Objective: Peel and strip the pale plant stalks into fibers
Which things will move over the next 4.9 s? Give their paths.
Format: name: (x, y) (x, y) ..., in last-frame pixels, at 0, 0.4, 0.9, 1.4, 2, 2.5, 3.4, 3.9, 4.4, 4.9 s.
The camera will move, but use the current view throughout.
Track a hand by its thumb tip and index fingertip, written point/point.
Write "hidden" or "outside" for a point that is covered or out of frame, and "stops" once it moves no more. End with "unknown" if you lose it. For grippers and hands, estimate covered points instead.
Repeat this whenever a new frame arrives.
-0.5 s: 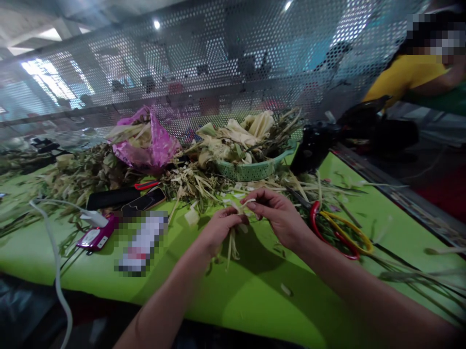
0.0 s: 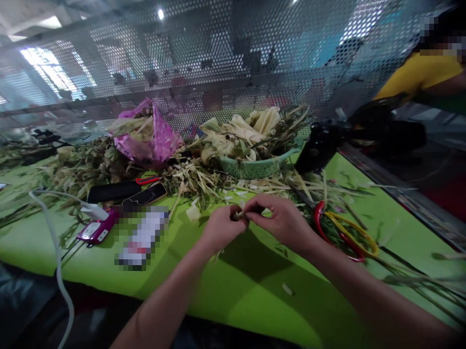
pale green plant stalk strips: (240, 215) (241, 218) (242, 220) (242, 212) (245, 211) (247, 210) (243, 211) (244, 200) (248, 201) (244, 203)
left hand: (245, 221)/(243, 224) (243, 224)/(242, 227) (244, 224)/(242, 221) (241, 220)/(244, 211) (243, 210)/(243, 210) (247, 213)/(246, 207) (248, 215)/(249, 213) (243, 205)/(237, 202) (242, 209)/(236, 209) (243, 211)/(245, 212)
right hand: (249, 213)/(245, 214) (253, 216)/(247, 219) (256, 218)/(248, 221) (252, 210)/(248, 212) (254, 210)/(251, 213) (255, 207)/(252, 204) (253, 210)/(250, 209) (245, 210)/(243, 199) (251, 203)/(250, 199) (248, 207)/(246, 201)

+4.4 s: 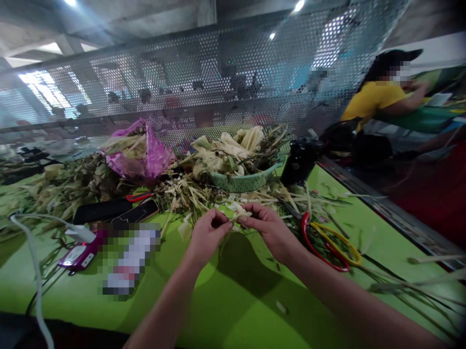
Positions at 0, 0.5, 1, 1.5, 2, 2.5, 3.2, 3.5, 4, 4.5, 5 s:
pale green plant stalk strips: (237, 215) (233, 218) (236, 220) (233, 218) (230, 216) (234, 217) (233, 213) (231, 216) (226, 214) (228, 212) (231, 215)
left hand: (232, 223)/(227, 224) (233, 226)/(235, 226) (231, 225)/(236, 227) (236, 222)/(237, 228) (228, 214)/(226, 223) (237, 223)/(238, 229) (232, 217)/(235, 217) (232, 217)/(234, 222) (224, 213)/(226, 213) (229, 215)/(228, 210) (232, 218)/(232, 213)
right hand: (239, 217)/(239, 213) (237, 221)/(236, 215) (245, 211)/(248, 215) (244, 211)/(245, 212) (236, 219)/(242, 228) (240, 215)/(238, 216) (242, 211)/(243, 218) (241, 219)/(245, 229) (239, 215)/(247, 221) (232, 222)/(235, 224) (233, 224)/(239, 228)

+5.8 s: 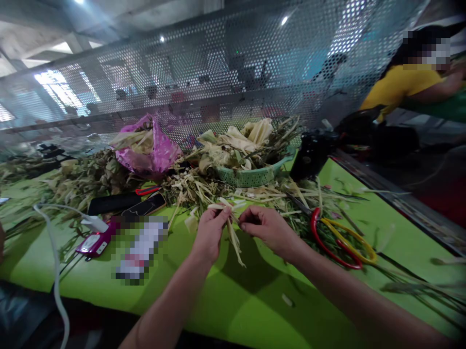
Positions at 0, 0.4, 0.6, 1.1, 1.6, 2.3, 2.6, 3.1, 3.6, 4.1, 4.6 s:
pale green plant stalk strips: (230, 212) (237, 211) (238, 214) (240, 216) (248, 220) (237, 212) (236, 212) (232, 210) (226, 210) (244, 218) (248, 222)
left hand: (232, 207)/(231, 211) (236, 210)/(238, 211) (238, 212)/(239, 214) (242, 216)/(243, 217) (250, 225)/(253, 227) (238, 210)/(238, 212) (233, 208)/(235, 211) (231, 207)/(233, 208) (230, 207)/(231, 211) (250, 221)/(253, 222) (257, 228)/(259, 232)
right hand: (242, 226)/(242, 225) (246, 213)/(245, 207) (245, 214)/(245, 215) (249, 209)/(247, 213) (250, 207)/(254, 211) (244, 209)/(253, 219) (247, 206)/(253, 211) (237, 220)/(244, 229) (241, 222)/(250, 228) (248, 209)/(251, 211) (245, 216)/(246, 217)

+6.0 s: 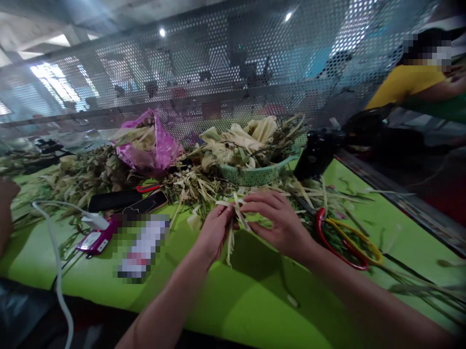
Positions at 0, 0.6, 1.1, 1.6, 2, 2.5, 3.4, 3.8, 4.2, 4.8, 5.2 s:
pale green plant stalk strips: (236, 209) (245, 209) (246, 211) (257, 212) (255, 210) (245, 206) (243, 207) (243, 215) (236, 210) (246, 215) (236, 216)
left hand: (235, 205)/(238, 208) (247, 214)/(248, 210) (249, 216)/(249, 215) (257, 226)/(253, 217) (235, 205)/(237, 202) (243, 212)/(243, 212) (248, 213)/(244, 216) (242, 212)/(240, 210) (243, 213)/(242, 214) (250, 218)/(250, 218) (237, 212)/(236, 216)
right hand: (249, 219)/(242, 211) (254, 209)/(256, 212) (255, 208)/(255, 207) (261, 201)/(265, 203) (258, 205)/(261, 205) (262, 202)/(257, 197) (253, 210)/(255, 204) (252, 216)/(252, 218) (246, 225)/(241, 226) (251, 214)/(253, 214) (250, 220)/(245, 212)

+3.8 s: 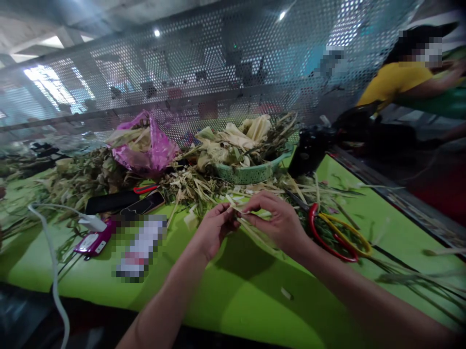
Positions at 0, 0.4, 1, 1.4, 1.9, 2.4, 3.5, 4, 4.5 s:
left hand: (236, 209)/(234, 208) (237, 210)/(236, 212) (243, 214)/(244, 215) (231, 209)/(231, 214) (244, 223)/(246, 222) (242, 214)/(247, 212) (239, 210)/(239, 216) (238, 220)/(234, 213) (237, 216)/(226, 199)
right hand: (245, 213)/(245, 214) (240, 222)/(236, 223) (245, 211)/(247, 211) (244, 217)/(239, 209) (243, 213)/(242, 214) (245, 208)/(247, 207) (242, 212)/(242, 209) (241, 218)/(234, 218) (239, 215)/(240, 215)

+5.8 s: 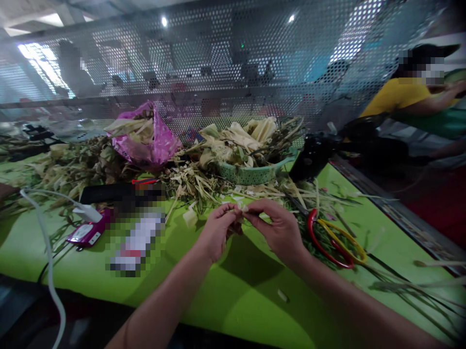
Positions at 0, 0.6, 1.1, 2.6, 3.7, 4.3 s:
left hand: (242, 212)/(239, 212) (243, 212)/(232, 204) (242, 209)/(236, 206) (242, 210)/(235, 203) (236, 205)/(233, 208) (236, 205)/(234, 208)
right hand: (247, 215)/(245, 213) (247, 209)/(247, 212) (249, 205)/(250, 211) (249, 209)/(246, 209) (252, 208)/(252, 202) (250, 207)/(250, 201)

